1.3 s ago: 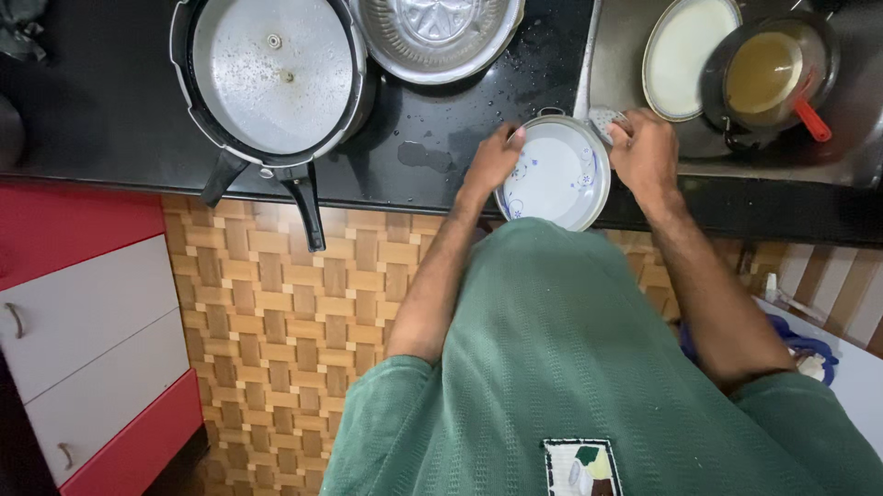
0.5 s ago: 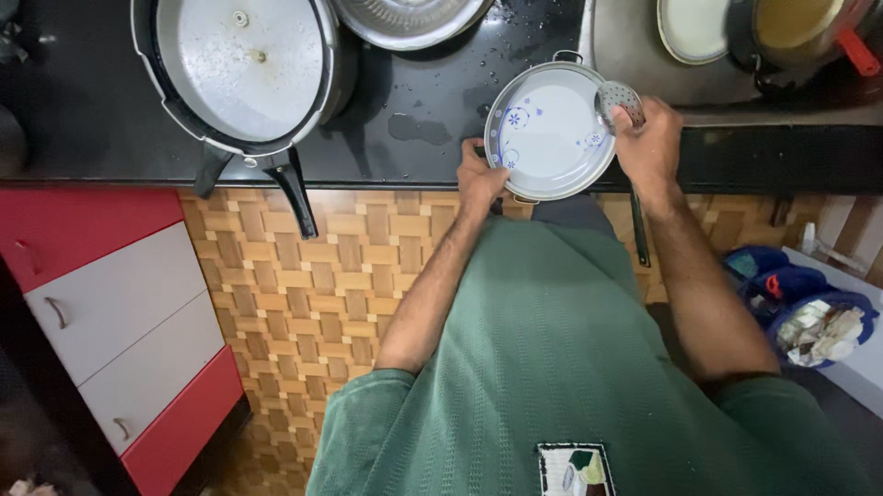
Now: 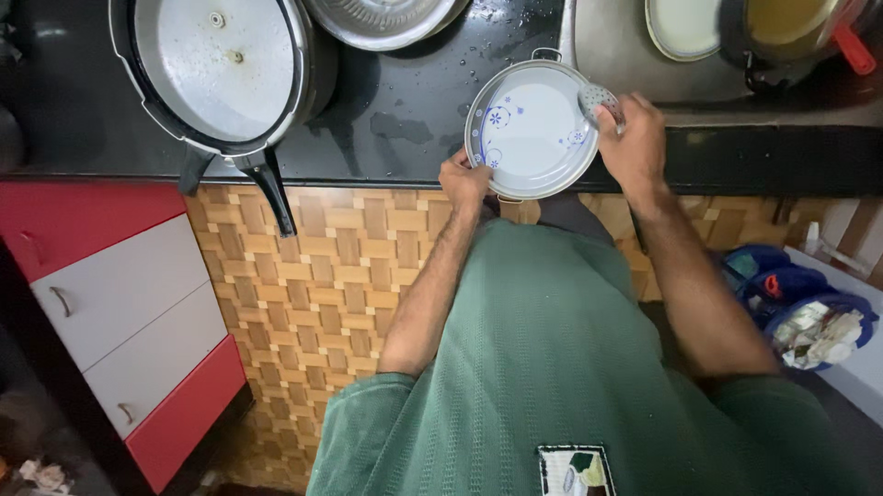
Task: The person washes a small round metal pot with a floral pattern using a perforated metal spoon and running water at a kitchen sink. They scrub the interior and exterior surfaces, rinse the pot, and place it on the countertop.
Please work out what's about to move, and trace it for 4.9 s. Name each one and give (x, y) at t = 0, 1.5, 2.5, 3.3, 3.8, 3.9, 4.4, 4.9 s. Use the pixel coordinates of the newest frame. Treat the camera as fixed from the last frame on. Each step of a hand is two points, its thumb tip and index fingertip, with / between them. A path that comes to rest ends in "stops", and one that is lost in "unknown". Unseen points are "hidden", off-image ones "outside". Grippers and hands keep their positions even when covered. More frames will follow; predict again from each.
small metal pot with floral interior: (533, 130) (527, 132) (533, 133) (512, 124) (519, 109) (520, 110) (510, 119) (498, 114)
perforated metal spoon: (604, 113) (609, 157) (615, 153) (604, 155) (609, 168) (608, 171) (621, 181) (633, 190)
left hand: (484, 168)/(479, 144) (481, 169)/(487, 149) (488, 157)/(479, 159) (456, 148)/(439, 114) (482, 137)/(458, 119) (478, 137)/(457, 118) (441, 151)/(432, 125) (424, 150)/(408, 128)
right hand: (598, 111)/(611, 112) (567, 83)/(561, 77) (630, 94)/(641, 96) (590, 94)/(592, 94) (593, 100)/(586, 95) (594, 103)/(586, 90) (584, 137)/(575, 120) (574, 174)/(560, 152)

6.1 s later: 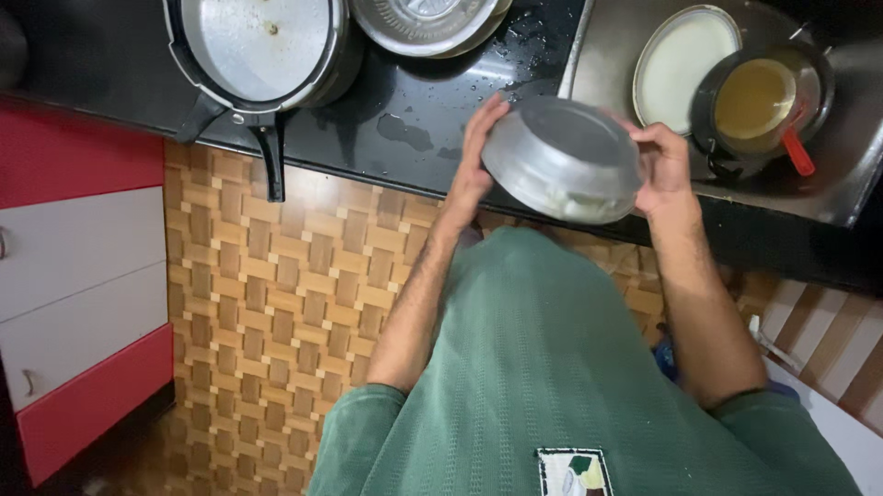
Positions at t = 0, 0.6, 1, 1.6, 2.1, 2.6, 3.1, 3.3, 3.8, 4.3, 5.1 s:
small metal pot with floral interior: (563, 160) (481, 164) (453, 154) (453, 160) (481, 159) (506, 157) (503, 167) (509, 168) (506, 165) (505, 166) (479, 162)
perforated metal spoon: hidden (555, 191) (555, 191) (555, 191) (555, 191) (555, 191) (555, 191) (555, 191) (555, 191) (555, 191) (580, 208)
left hand: (479, 169)/(496, 112) (462, 157)/(428, 132) (431, 148)/(404, 120) (434, 150)/(409, 119) (457, 192)/(442, 144) (452, 192)/(438, 158) (456, 164)/(447, 153) (459, 178)/(449, 149) (447, 155)/(451, 151) (440, 142)/(450, 144) (437, 162)/(428, 144)
right hand: (641, 131)/(598, 113) (498, 135)/(518, 112) (477, 141)/(498, 113) (477, 145)/(500, 127) (547, 134)/(533, 131) (562, 181)/(572, 123) (546, 171)/(560, 124) (553, 161)/(568, 137) (555, 134)/(566, 150) (557, 161)/(565, 142) (558, 220)/(575, 194)

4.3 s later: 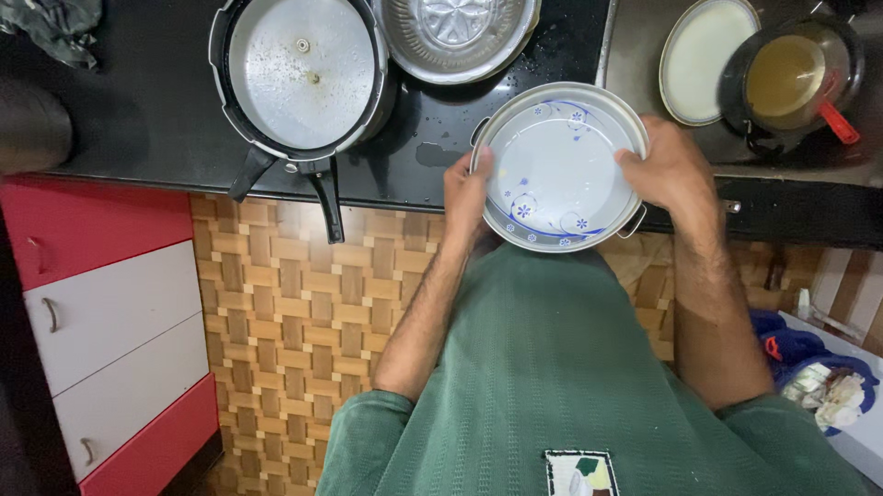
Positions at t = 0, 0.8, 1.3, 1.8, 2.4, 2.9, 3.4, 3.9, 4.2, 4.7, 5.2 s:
small metal pot with floral interior: (560, 167) (518, 166) (525, 172) (524, 181) (531, 181) (534, 181) (534, 181) (536, 189) (536, 174) (541, 184) (537, 185)
perforated metal spoon: (728, 207) (647, 199) (662, 159) (628, 165) (616, 200) (622, 184) (612, 164) (615, 173) (578, 193) (630, 167) (607, 170)
left hand: (488, 152)/(495, 153) (475, 173)/(463, 156) (486, 173)/(473, 152) (487, 160)/(474, 139) (492, 164)/(488, 140) (493, 159)/(491, 136) (494, 158)/(489, 135) (492, 173)/(493, 143) (504, 145)/(501, 135) stops
right hand: (620, 153)/(623, 132) (610, 215)/(624, 185) (652, 170)/(652, 172) (595, 147)/(604, 144) (576, 160)/(577, 146) (570, 158)/(575, 143) (553, 137)/(557, 133) (563, 146)/(559, 135) (524, 182)/(527, 182) (571, 136)/(572, 127) (565, 149)/(561, 136)

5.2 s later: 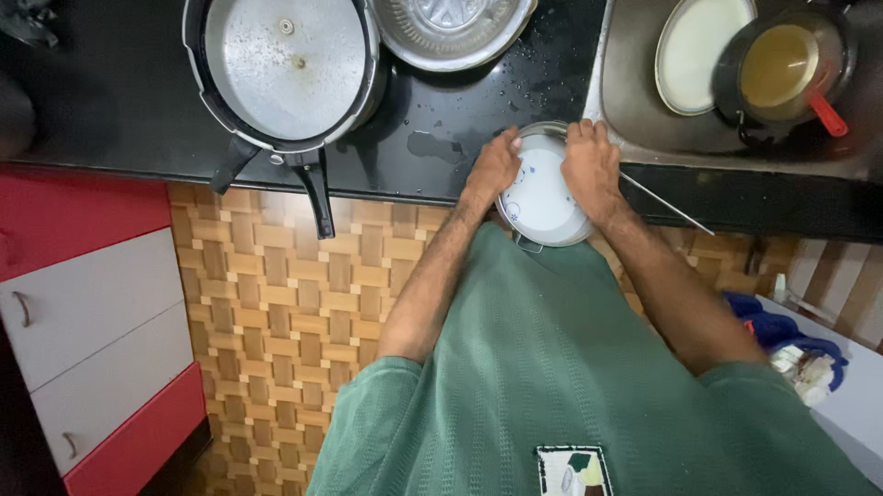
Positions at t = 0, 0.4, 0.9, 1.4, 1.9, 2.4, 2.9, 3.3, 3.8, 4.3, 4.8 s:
small metal pot with floral interior: (546, 186) (551, 181) (552, 187) (556, 183) (556, 189) (556, 188) (558, 187) (559, 186) (557, 188) (556, 186) (554, 203)
perforated metal spoon: (625, 176) (631, 166) (636, 165) (649, 156) (655, 166) (646, 161) (654, 155) (659, 151) (653, 143) (658, 138) (640, 139)
left hand: (518, 141)/(514, 128) (516, 155)/(515, 126) (517, 153)/(520, 132) (513, 152)/(517, 129) (530, 127)/(523, 148) (529, 122)/(521, 152) (528, 126)/(516, 145) (528, 125)/(520, 146) (530, 122)/(522, 149) (529, 123)/(524, 152) (527, 123)/(527, 165)
right hand: (579, 152)/(574, 138) (578, 148)/(576, 135) (571, 149)/(567, 136) (569, 147)/(565, 131) (574, 141)/(578, 137) (572, 143)/(567, 132) (571, 136)/(569, 130) (570, 132)/(569, 128) (570, 133)/(563, 128) (571, 128)/(568, 125) (559, 166)/(550, 157)

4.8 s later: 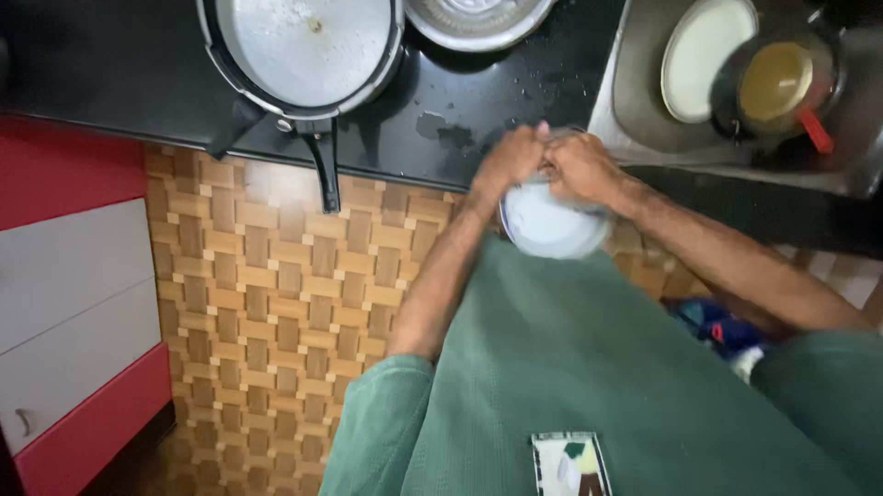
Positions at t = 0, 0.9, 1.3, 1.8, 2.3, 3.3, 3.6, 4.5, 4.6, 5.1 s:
small metal pot with floral interior: (555, 204) (551, 186) (555, 185) (559, 188) (558, 187) (539, 152) (537, 154) (558, 148) stops
perforated metal spoon: (646, 147) (614, 147) (618, 143) (644, 173) (646, 172) (624, 191) (625, 194) (629, 203) (629, 203) (635, 167)
left hand: (534, 122)/(530, 164) (512, 124)/(523, 153) (512, 121)/(516, 152) (508, 117)/(518, 152) (505, 116)/(517, 144) (474, 113)/(480, 132) (473, 110)/(473, 129) (442, 117)/(447, 137) (444, 118)/(449, 138) (476, 116)/(483, 132)
right hand: (563, 167)/(555, 158) (601, 137)/(609, 140) (605, 131)/(609, 135) (626, 111)/(621, 112) (628, 111)/(622, 114) (607, 136)/(608, 138) (609, 136)/(608, 138) (617, 153)/(618, 154) (617, 153)/(618, 155) (631, 161)/(636, 154)

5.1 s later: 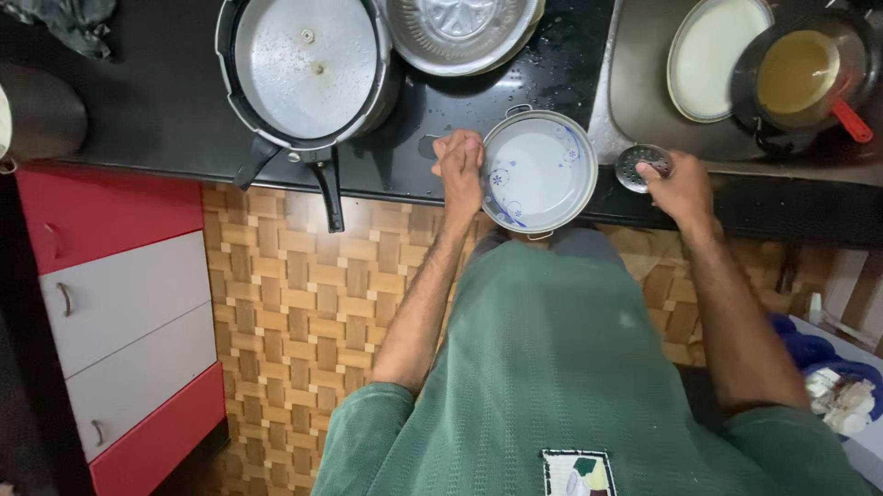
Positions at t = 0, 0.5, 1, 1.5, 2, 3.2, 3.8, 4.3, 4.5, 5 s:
perforated metal spoon: (648, 172) (687, 185) (678, 170) (672, 176) (690, 176) stops
left hand: (472, 138)/(482, 152) (550, 113)/(585, 124) (562, 105)/(608, 99) (583, 88)/(612, 108) (645, 5)/(652, 37) outside outside outside outside outside
right hand: (639, 167)/(645, 159) (626, 171)/(632, 154) (617, 167)/(615, 143) (617, 179)/(614, 145) outside outside outside outside outside outside

